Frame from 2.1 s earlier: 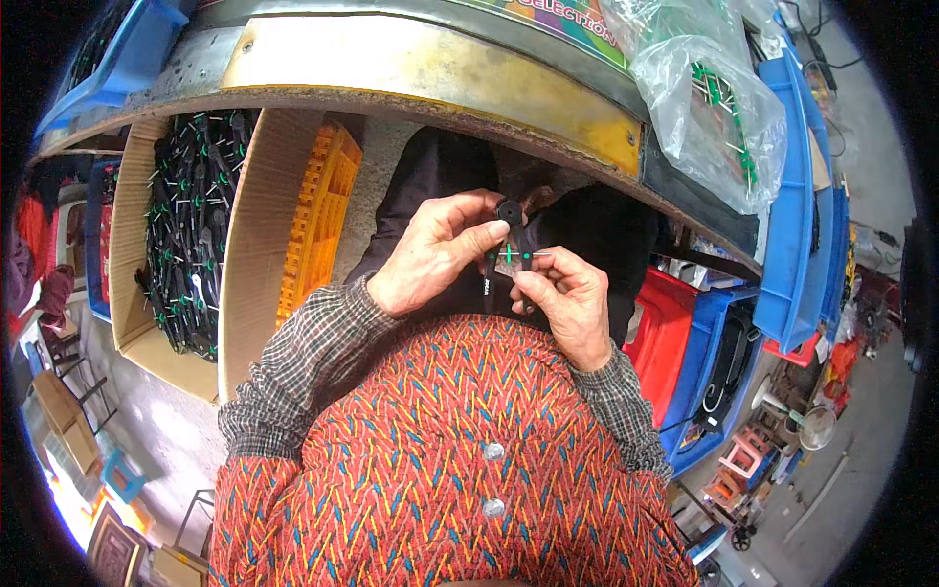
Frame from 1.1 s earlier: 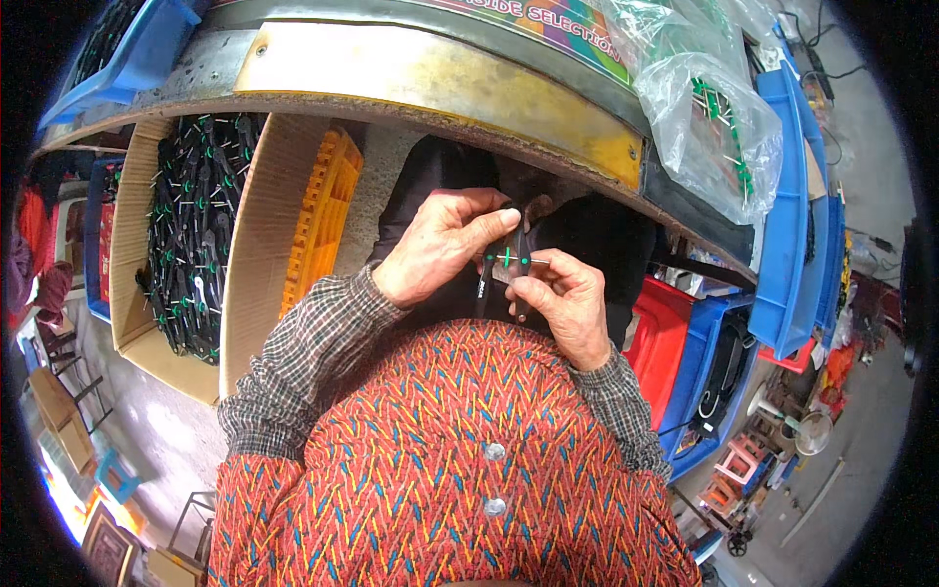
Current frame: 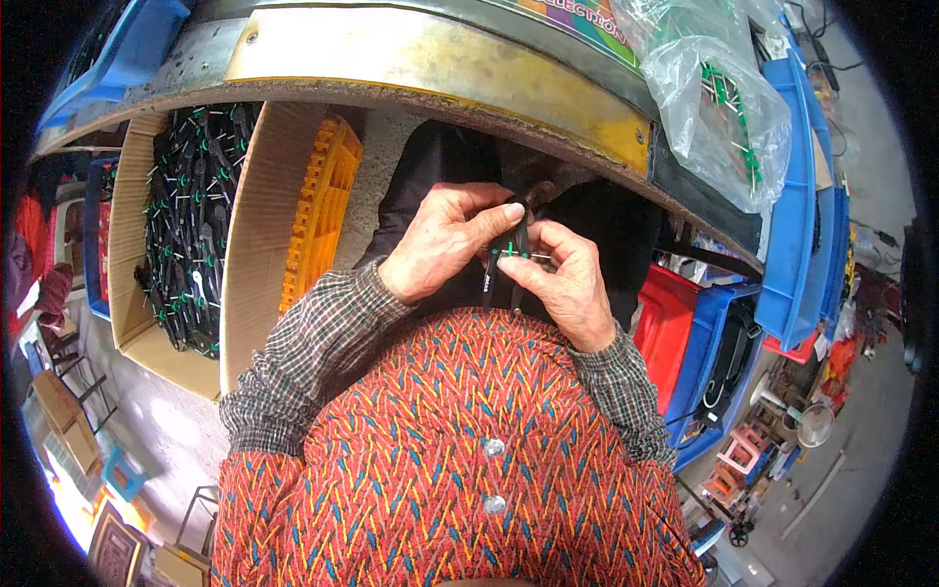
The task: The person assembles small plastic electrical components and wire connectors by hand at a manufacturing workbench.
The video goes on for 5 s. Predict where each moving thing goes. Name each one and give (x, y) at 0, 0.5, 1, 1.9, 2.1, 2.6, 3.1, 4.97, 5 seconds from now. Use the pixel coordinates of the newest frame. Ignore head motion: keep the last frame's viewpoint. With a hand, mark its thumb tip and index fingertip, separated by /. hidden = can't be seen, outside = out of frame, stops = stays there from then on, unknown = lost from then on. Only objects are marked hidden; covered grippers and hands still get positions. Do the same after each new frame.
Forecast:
right hand: (503, 254)/(509, 256) (508, 243)/(514, 263) (509, 250)/(511, 255) (504, 259)/(506, 244) (502, 265)/(503, 243) (500, 262)/(499, 243) (498, 264)/(499, 255) (521, 244)/(514, 257) (525, 239)/(515, 253)

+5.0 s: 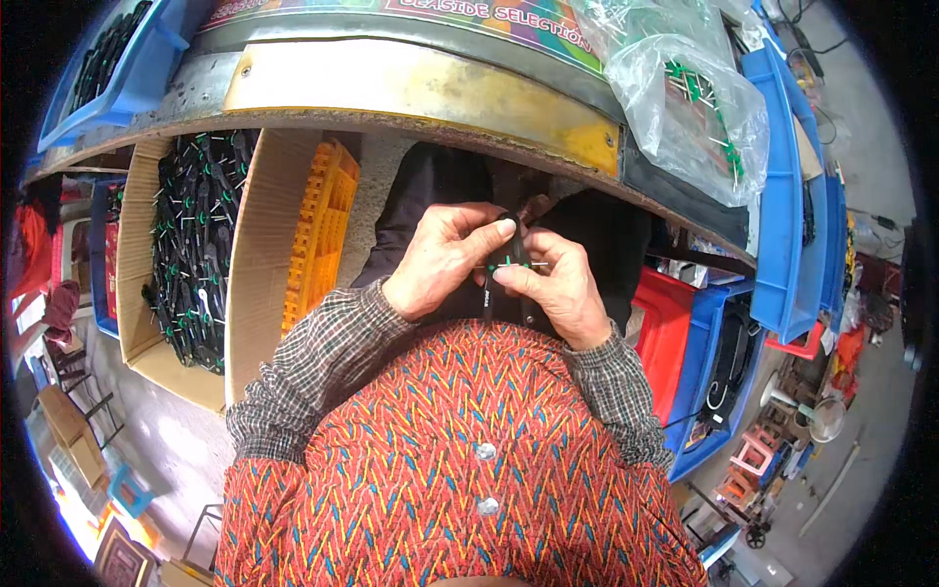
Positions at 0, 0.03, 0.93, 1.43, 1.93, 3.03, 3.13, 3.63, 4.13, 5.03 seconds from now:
black plastic arm assembly with metal axle and green gear: (508, 258) (508, 258) (510, 252) (513, 261) (512, 254) (537, 248) (534, 248) (540, 250) (542, 249) (548, 254)
left hand: (508, 229)/(513, 239) (509, 230)/(513, 239) (511, 231)/(514, 243) (518, 234)/(520, 246) (518, 235)/(518, 248) (511, 259)/(512, 247) (515, 263)/(516, 252) stops
right hand: (504, 253)/(500, 267) (507, 248)/(501, 263) (509, 254)/(513, 264) (508, 264)/(511, 269) (509, 263)/(511, 274) (528, 251)/(524, 252) (536, 250)/(524, 257) (527, 262)/(530, 254) (534, 267)/(534, 262) (541, 270)/(539, 263)

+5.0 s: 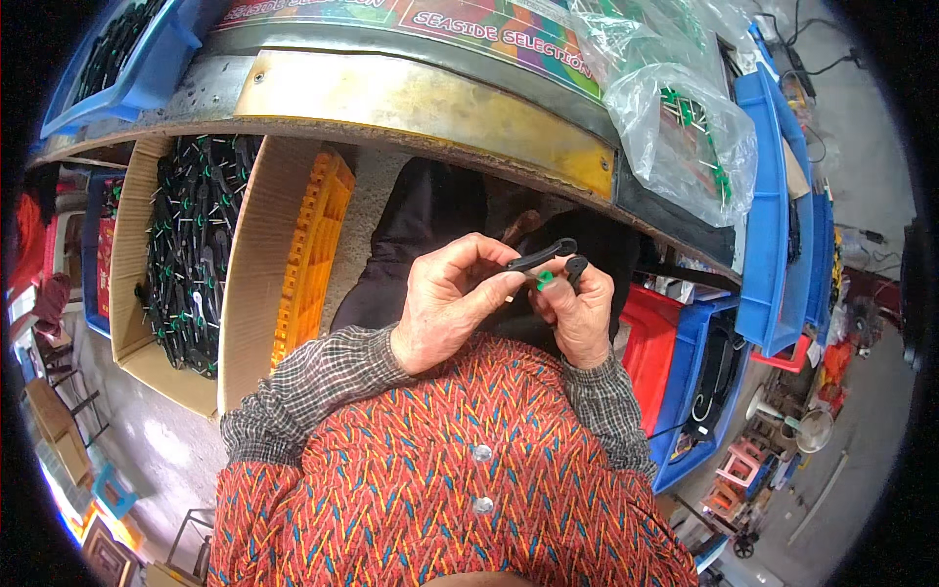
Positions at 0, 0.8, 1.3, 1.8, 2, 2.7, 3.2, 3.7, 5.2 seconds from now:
black plastic arm assembly with metal axle and green gear: (543, 271) (551, 288) (546, 279) (550, 279) (553, 278) (551, 281) (551, 282) (547, 279) (514, 283)
left hand: (519, 280)/(519, 261) (525, 303)/(521, 283) (527, 292)/(520, 272) (528, 289)/(522, 270) (530, 288)/(526, 268) (528, 292)/(524, 270) (526, 293)/(524, 270) (524, 293)/(521, 270) (504, 291)/(509, 279)
right hand: (536, 286)/(534, 280) (562, 298)/(540, 286) (561, 290)/(538, 285) (552, 289)/(544, 274) (560, 289)/(548, 275) (556, 305)/(545, 279) (556, 296)/(545, 280) (559, 287)/(543, 284) (535, 296)/(539, 280)

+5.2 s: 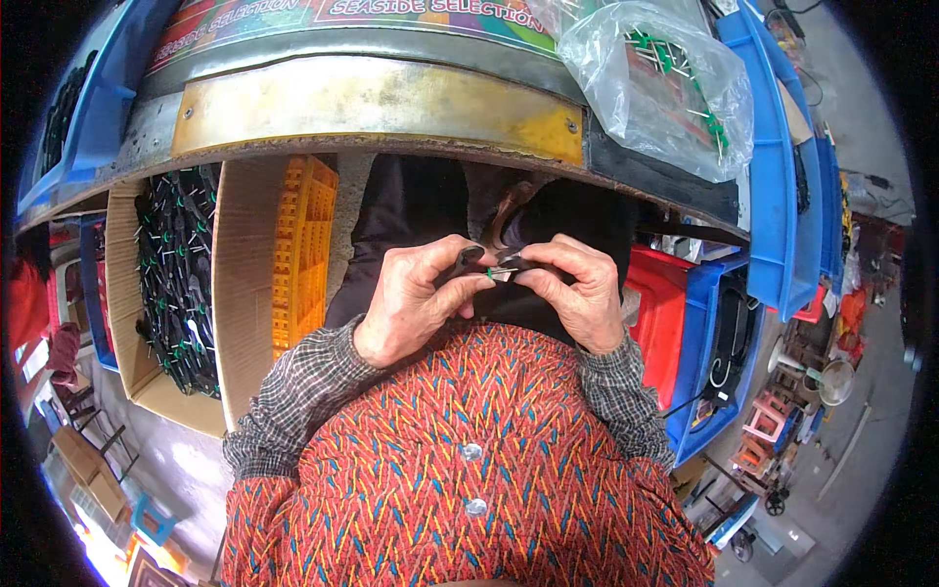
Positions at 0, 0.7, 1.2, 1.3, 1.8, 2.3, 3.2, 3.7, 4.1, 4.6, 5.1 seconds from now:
black plastic arm assembly with metal axle and green gear: (496, 269) (510, 281) (525, 285) (527, 284) (533, 278) (532, 279) (531, 284) (529, 289) (532, 285) (527, 280) (520, 267)
left hand: (484, 279)/(489, 265) (490, 293)/(495, 278) (494, 293)/(496, 285) (497, 292)/(500, 282) (506, 287)/(510, 274) (505, 285)/(507, 274) (486, 309)/(505, 291) (473, 306)/(505, 291) (487, 309)/(509, 291) (495, 300)/(507, 281) (498, 272)/(505, 256)
right hand: (521, 280)/(523, 261) (536, 280)/(531, 252) (555, 287)/(551, 263) (558, 291)/(557, 267) (548, 290)/(552, 268) (544, 289)/(551, 271) (535, 293)/(535, 284) (536, 287)/(532, 263) (550, 282)/(532, 278) (538, 279)/(533, 281) (534, 265)/(522, 264)

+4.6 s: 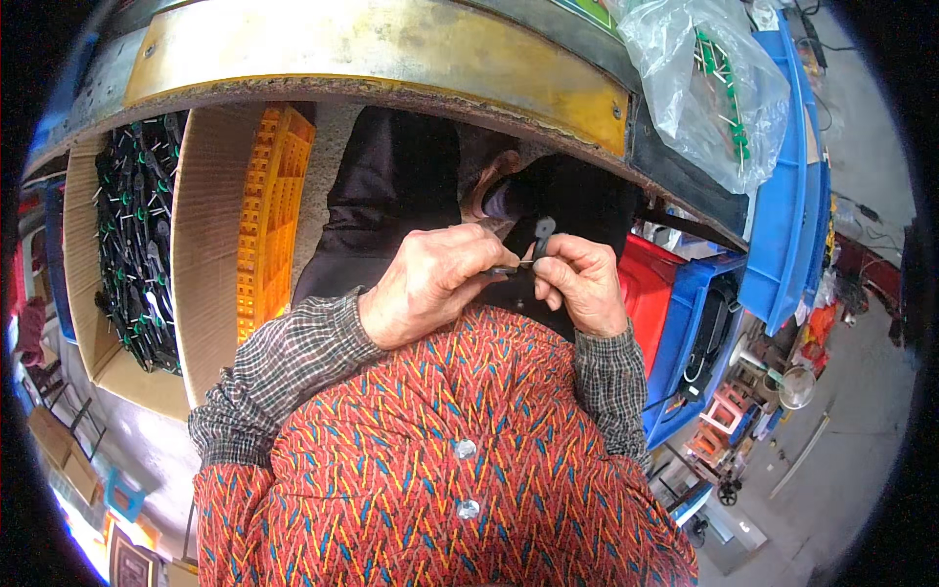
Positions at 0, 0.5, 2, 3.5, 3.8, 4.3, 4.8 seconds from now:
black plastic arm assembly with metal axle and green gear: (525, 263) (520, 248) (498, 228) (481, 226) (498, 220) (488, 222) (482, 233)
left hand: (490, 282)/(506, 263) (498, 253)/(505, 234) (492, 231)/(502, 171) (477, 179)/(487, 188) (491, 200)/(490, 169) (467, 214)/(469, 186) (471, 217)/(474, 188)
right hand: (535, 262)/(529, 263) (535, 247)/(519, 244) (482, 259)/(536, 189) (462, 264)/(517, 175) (488, 242)/(529, 171) (507, 237)/(509, 217) (497, 247)/(494, 246)

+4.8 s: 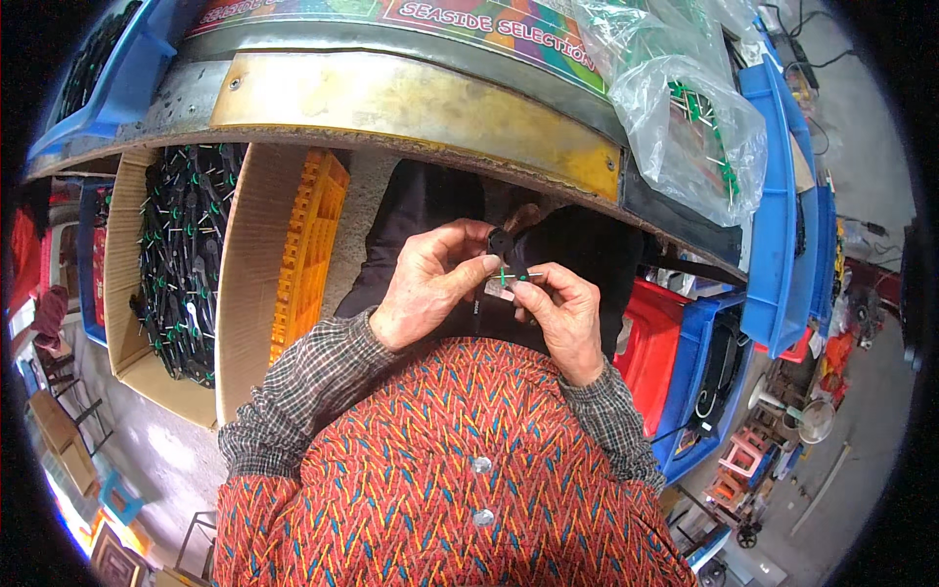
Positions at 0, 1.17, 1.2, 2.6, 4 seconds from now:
right hand: (516, 285)/(514, 285) (495, 277)/(497, 275) (494, 275)/(496, 272) (490, 291)/(498, 294) (489, 278)/(490, 282)

